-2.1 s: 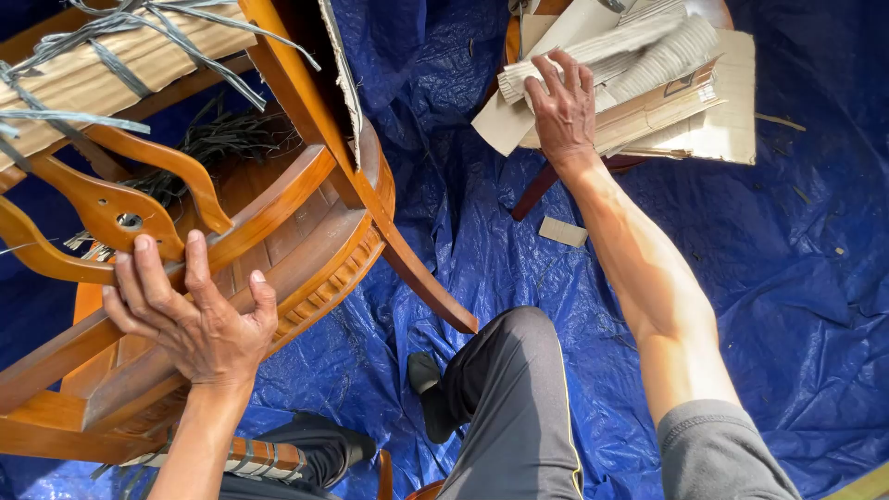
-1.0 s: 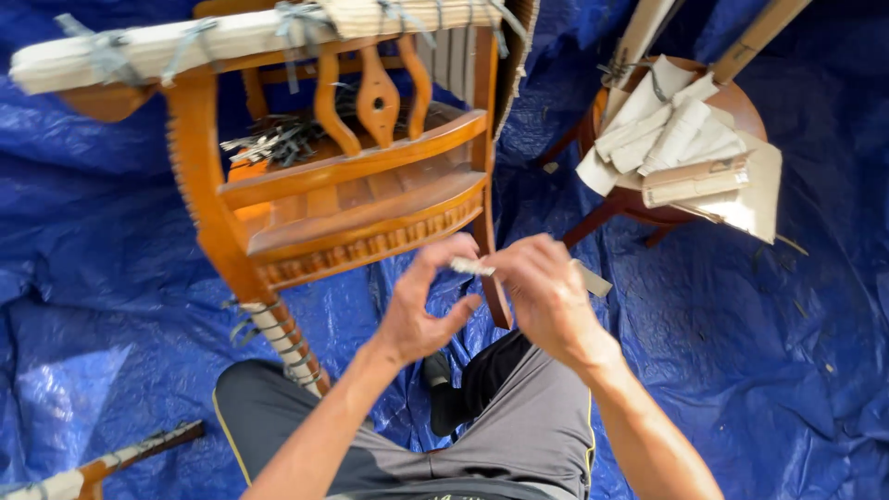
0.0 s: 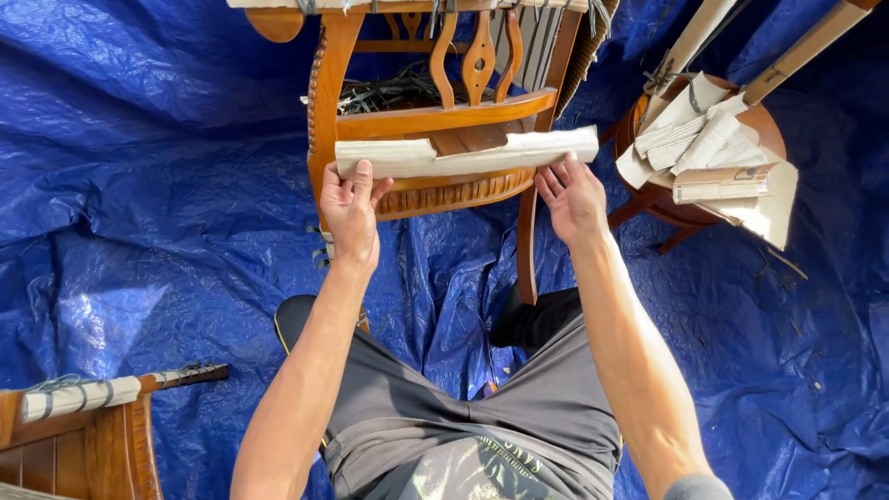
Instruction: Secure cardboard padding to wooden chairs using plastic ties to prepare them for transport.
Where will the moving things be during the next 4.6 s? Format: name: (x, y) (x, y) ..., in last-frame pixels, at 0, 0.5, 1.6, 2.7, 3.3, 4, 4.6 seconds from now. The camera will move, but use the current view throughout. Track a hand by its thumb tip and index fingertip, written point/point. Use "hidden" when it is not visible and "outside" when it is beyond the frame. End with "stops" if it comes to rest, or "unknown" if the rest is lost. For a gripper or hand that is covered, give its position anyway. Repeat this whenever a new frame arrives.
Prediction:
folded cardboard strip with a narrow notch: (467, 160) (458, 145) (679, 154) (697, 171) (721, 138) (709, 130) (710, 128)
folded cardboard strip with a wide notch: (676, 139) (676, 139) (676, 139) (676, 139) (676, 133) (672, 123) (666, 121)
left hand: (363, 164)/(364, 164) (371, 161)/(366, 163) (499, 167)/(496, 152) (622, 176)/(622, 165) (634, 173)/(635, 161) (638, 164)/(645, 154) (635, 163)/(640, 148)
right hand: (575, 155)/(562, 149) (549, 128)/(543, 130) (689, 154)/(689, 150) (697, 168)/(718, 158) (674, 171)/(679, 157) (656, 170)/(660, 152) (629, 200)/(633, 188)

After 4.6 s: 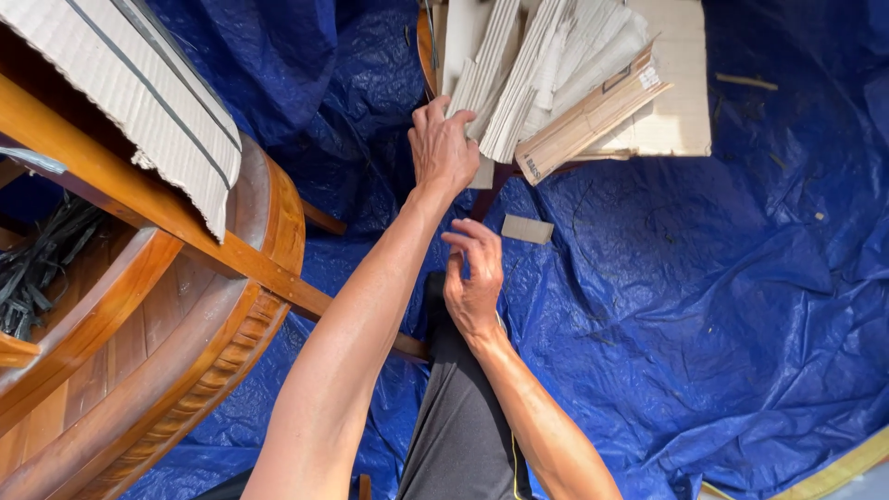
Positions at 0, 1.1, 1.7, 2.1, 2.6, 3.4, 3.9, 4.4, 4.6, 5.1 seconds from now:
folded cardboard strip with a wide notch: (486, 62) (497, 51) (447, 49) outside outside outside (28, 414) outside outside outside
left hand: (472, 145)/(471, 116) (479, 143)/(471, 112) (404, 108)/(406, 74) outside outside outside (43, 435)/outside (35, 443)/outside (22, 462)/outside (46, 446)/(2, 432)
right hand: (459, 247)/(452, 235) (448, 248)/(440, 238) (458, 256)/(460, 238) (258, 440)/(252, 434) outside (199, 472)/(189, 462) (181, 277)/(182, 279) (69, 395)/(51, 342) (63, 399)/(51, 345) (69, 398)/(90, 347)

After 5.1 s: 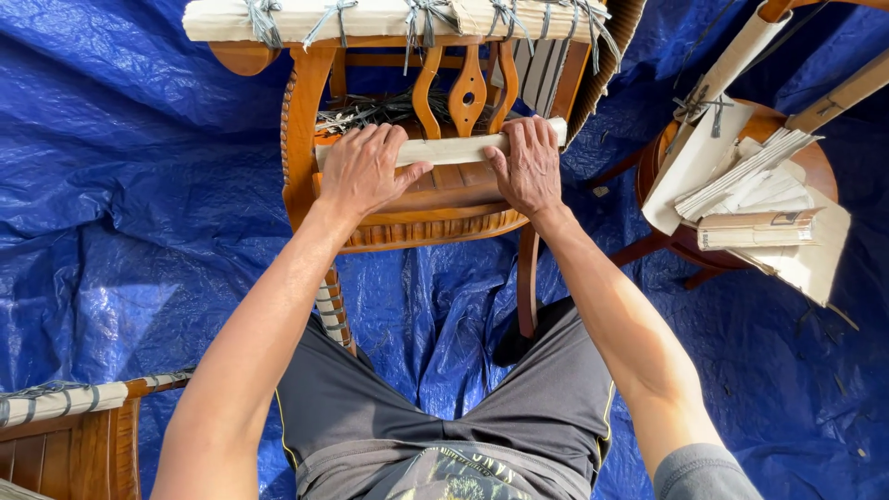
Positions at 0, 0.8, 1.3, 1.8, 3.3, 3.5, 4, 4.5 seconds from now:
folded cardboard strip with a wide notch: (444, 149) (442, 148) (439, 147) (448, 152) (445, 144) (446, 144) (448, 143) (413, 165)
left hand: (430, 165)/(395, 147) (424, 159)/(396, 146) (426, 162)/(392, 140) (429, 169)/(385, 158) (413, 158)/(386, 119) (413, 162)/(389, 120) (413, 163)/(388, 114) (350, 250)/(307, 215)
right hand: (486, 144)/(504, 130) (480, 140)/(505, 131) (461, 151)/(503, 134) (473, 152)/(513, 133) (483, 149)/(506, 114) (483, 149)/(507, 114) (484, 149)/(508, 112) (421, 194)/(426, 162)

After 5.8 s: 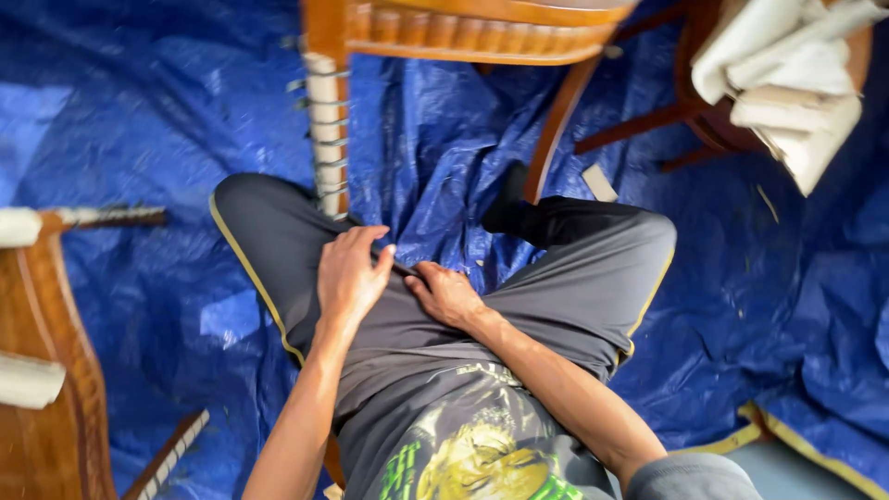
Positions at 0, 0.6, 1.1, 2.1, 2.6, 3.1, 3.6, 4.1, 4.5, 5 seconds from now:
bundle of gray plastic ties: outside outside outside outside outside outside (592, 185) (663, 282) (652, 276) (608, 270)
left hand: (391, 248)/(383, 231) (405, 247)/(400, 235) (424, 267)/(416, 248) outside outside outside (531, 243)/(535, 204) (598, 322)/(597, 272) (527, 310)/(516, 268) (467, 345)/(451, 308)
right hand: (410, 278)/(419, 274) (436, 271)/(437, 262) (476, 240)/(473, 233) (507, 88)/(525, 57) (500, 77)/(517, 64) (499, 97)/(515, 65) (538, 225)/(515, 201) (656, 273)/(643, 267) (647, 266)/(635, 259) (603, 263)/(592, 259)

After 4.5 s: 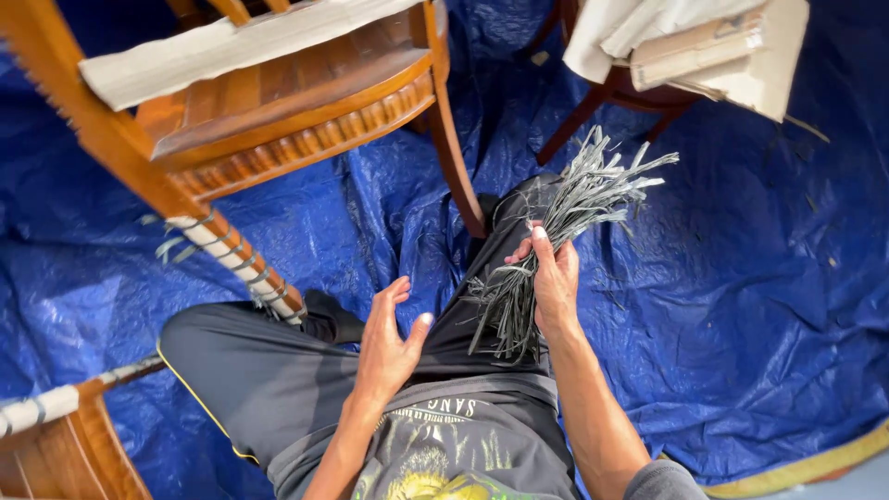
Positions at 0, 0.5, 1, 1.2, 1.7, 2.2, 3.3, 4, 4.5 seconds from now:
folded cardboard strip with a wide notch: (257, 42) (257, 42) (257, 42) (257, 42) (257, 42) (257, 42) (257, 42) (257, 42) (274, 68)
bundle of gray plastic ties: (556, 236) (516, 246) (513, 254) (507, 242) (498, 199) (532, 167) (688, 20) (620, 14) (620, 14)
single gray plastic tie: hidden hidden hidden hidden (450, 202) (509, 105) (436, 196) (335, 168) (261, 119)
left hand: (429, 317)/(404, 280) (397, 367)/(369, 337) (420, 357)/(402, 324) (405, 321)/(390, 291) (451, 190)/(447, 182) (510, 109)/(506, 113) (415, 178)/(416, 176) (282, 131)/(266, 116) (226, 100)/(201, 69)
right hand: (538, 229)/(532, 225) (503, 242)/(499, 240) (498, 255)/(490, 242) (497, 248)/(483, 222) (477, 220)/(463, 207) (507, 188)/(497, 174) (679, 33)/(703, 12) (352, 165)/(349, 175) (264, 125)/(258, 136)

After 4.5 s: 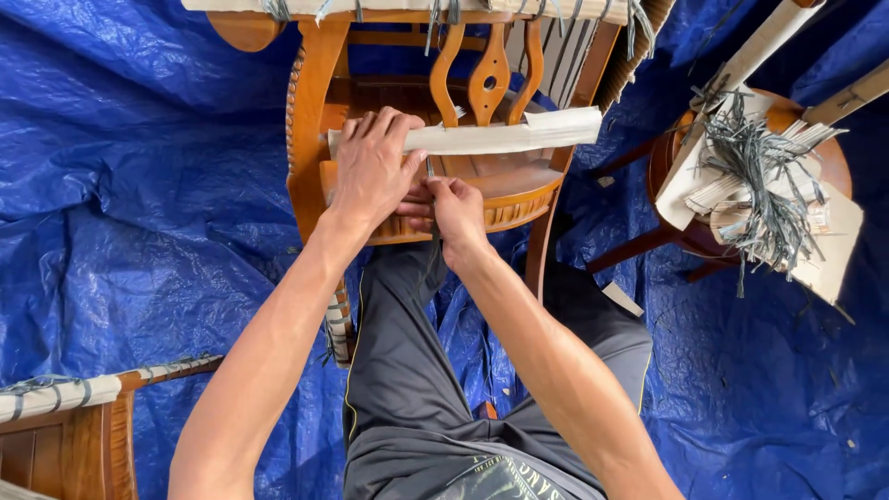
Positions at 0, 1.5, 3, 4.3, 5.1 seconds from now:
single gray plastic tie: (432, 174) (433, 167) (426, 139) (427, 134) (425, 131)
left hand: (425, 155)/(418, 127) (424, 114)/(414, 111) (418, 143)/(419, 128) (421, 114)/(410, 111) (424, 107)/(415, 105)
right hand: (433, 179)/(422, 186) (428, 146)/(414, 158) (434, 161)/(443, 176) (422, 156)/(428, 135) (438, 158)/(438, 171)

